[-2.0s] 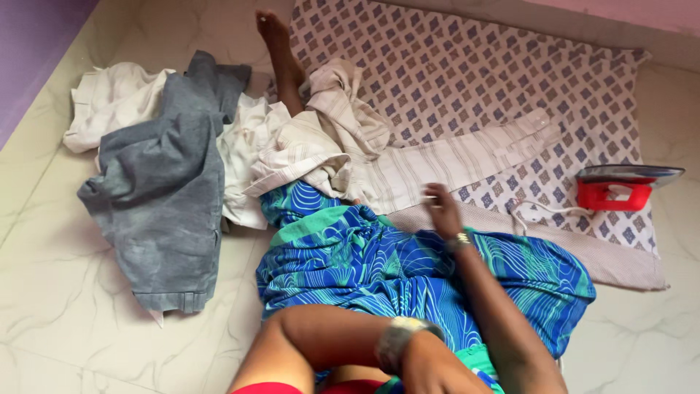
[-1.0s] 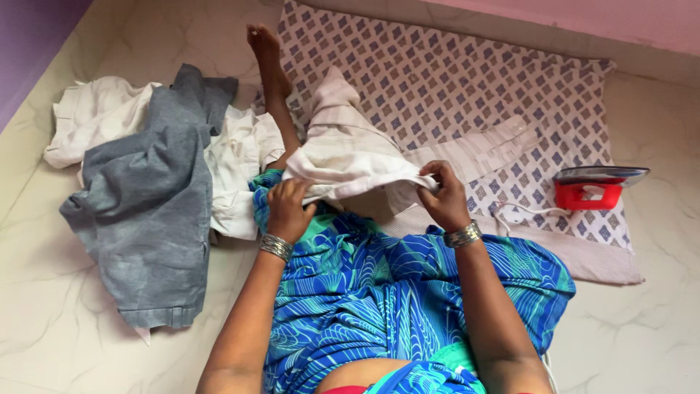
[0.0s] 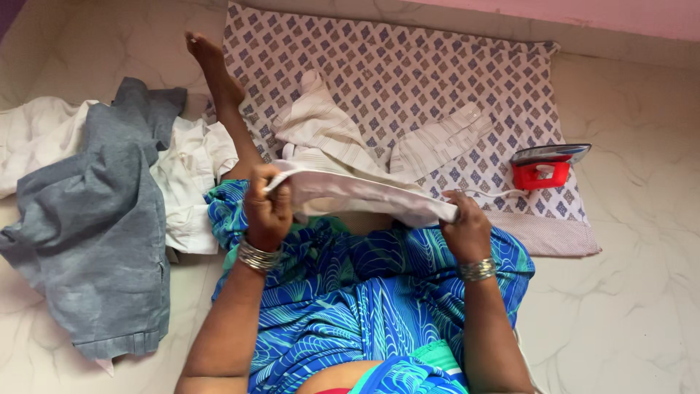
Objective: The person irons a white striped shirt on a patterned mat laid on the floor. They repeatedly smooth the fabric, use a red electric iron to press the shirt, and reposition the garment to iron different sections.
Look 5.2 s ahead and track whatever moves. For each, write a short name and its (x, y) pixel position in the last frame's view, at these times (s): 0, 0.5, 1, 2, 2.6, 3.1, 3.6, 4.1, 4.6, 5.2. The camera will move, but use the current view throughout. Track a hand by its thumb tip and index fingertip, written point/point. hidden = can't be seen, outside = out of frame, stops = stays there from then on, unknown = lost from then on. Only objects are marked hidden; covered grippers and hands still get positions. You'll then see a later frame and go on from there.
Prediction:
white striped shirt: (350, 170) (335, 174) (332, 167) (380, 200) (381, 192) (387, 115) (430, 75) (415, 114) (410, 118) (410, 118)
left hand: (285, 183)/(281, 180) (230, 183)/(219, 184) (230, 169)/(218, 174) (285, 226)/(289, 204) (264, 189)/(274, 176) (296, 30)/(296, 24) (323, 101)/(336, 99) (339, 195)/(348, 176) (348, 184)/(339, 185) (360, 183)/(351, 183)
right hand: (444, 215)/(450, 198) (421, 215)/(419, 208) (377, 221)/(379, 201) (447, 275)/(430, 219) (414, 256)/(410, 239) (483, 72)/(493, 52) (530, 88)/(528, 78) (462, 159)/(472, 147) (399, 183)/(392, 191) (432, 174)/(421, 169)

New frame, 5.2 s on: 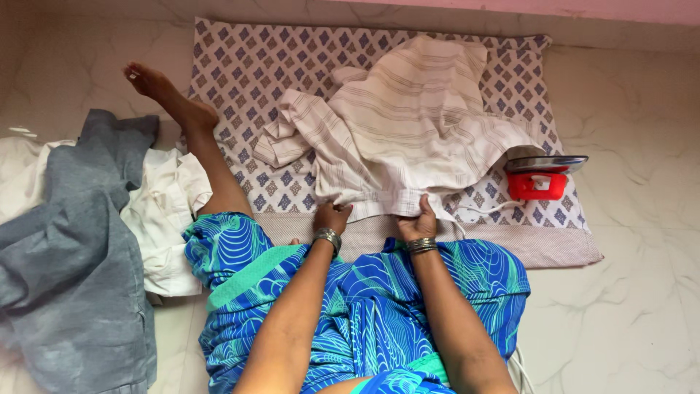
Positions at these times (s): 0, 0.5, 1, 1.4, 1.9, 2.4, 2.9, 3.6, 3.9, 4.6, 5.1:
white striped shirt: (399, 129) (398, 129) (393, 131) (385, 159) (372, 95) (379, 87) (374, 124) stops
left hand: (349, 206)/(339, 206) (348, 192)/(337, 196) (283, 170)/(286, 173) (315, 214)/(318, 212) (277, 70)/(278, 70) (288, 123)/(283, 125) (308, 202)/(282, 186) (380, 326)/(395, 320) (386, 345)/(406, 345) (369, 206)/(351, 173) (342, 221)/(314, 196)
right hand: (428, 193)/(415, 187) (420, 204)/(413, 197) (449, 187)/(443, 181) (452, 194)/(436, 188) (464, 82)/(455, 83) (459, 129)/(453, 135) (441, 182)/(453, 175) (360, 216)/(355, 193) (359, 202)/(364, 180) (381, 202)/(396, 174) (412, 205)/(436, 185)

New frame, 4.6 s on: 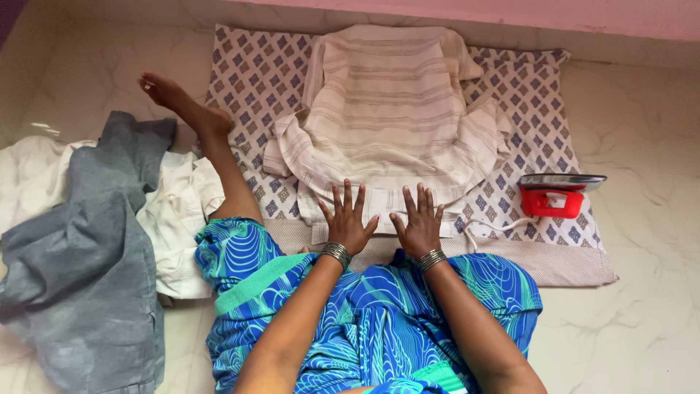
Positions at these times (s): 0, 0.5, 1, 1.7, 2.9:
red electric iron: (556, 196) (556, 196) (564, 204) (495, 210) (363, 210)
left hand: (378, 219)/(361, 185) (350, 233)/(322, 206) (358, 242)/(326, 207) (363, 243)/(332, 206) (362, 243)/(331, 213)
right hand: (391, 216)/(407, 188) (422, 218)/(447, 199) (558, 202)/(580, 206) (486, 202)/(494, 188) (371, 204)/(376, 191)

